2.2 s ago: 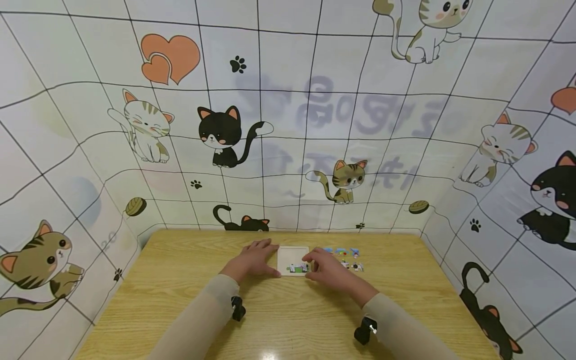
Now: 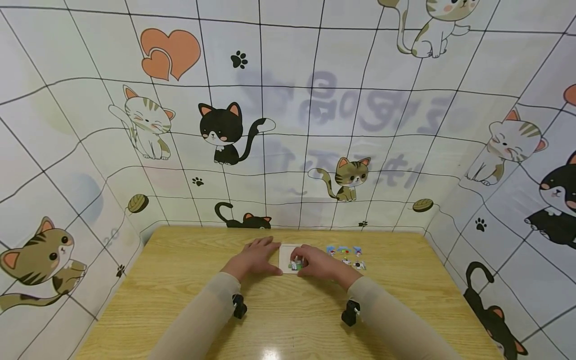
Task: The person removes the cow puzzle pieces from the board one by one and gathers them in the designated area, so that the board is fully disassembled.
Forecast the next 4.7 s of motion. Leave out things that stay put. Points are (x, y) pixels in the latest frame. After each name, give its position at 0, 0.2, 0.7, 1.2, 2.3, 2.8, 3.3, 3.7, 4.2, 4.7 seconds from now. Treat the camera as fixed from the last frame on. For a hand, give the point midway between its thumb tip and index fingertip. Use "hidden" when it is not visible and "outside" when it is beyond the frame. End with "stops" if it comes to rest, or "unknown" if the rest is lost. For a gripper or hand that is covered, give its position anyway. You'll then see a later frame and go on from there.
green and white puzzle piece with cow legs: (295, 265) (296, 265) (296, 265) (296, 264) (317, 263) (331, 268) (345, 272) (347, 271) (351, 273) (350, 279)
right hand: (297, 268) (297, 268) (297, 267) (298, 265) (317, 264) (331, 270) (346, 273) (347, 273) (351, 276) (351, 281)

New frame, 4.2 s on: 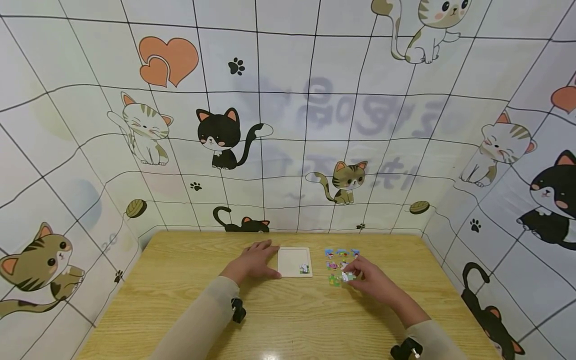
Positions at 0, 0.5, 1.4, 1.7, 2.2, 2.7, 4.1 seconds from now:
right hand: (349, 278) (349, 283) (349, 283) (349, 283) (347, 277) (329, 271) (302, 273)

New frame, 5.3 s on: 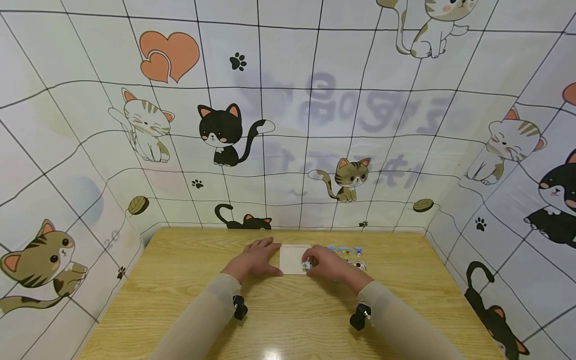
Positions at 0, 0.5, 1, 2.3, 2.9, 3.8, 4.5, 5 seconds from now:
corner puzzle piece with black and white cow body: (307, 265) (309, 265) (314, 263) (355, 270) (363, 276) stops
right hand: (308, 269) (311, 269) (313, 267) (357, 273) (365, 278) (367, 280) stops

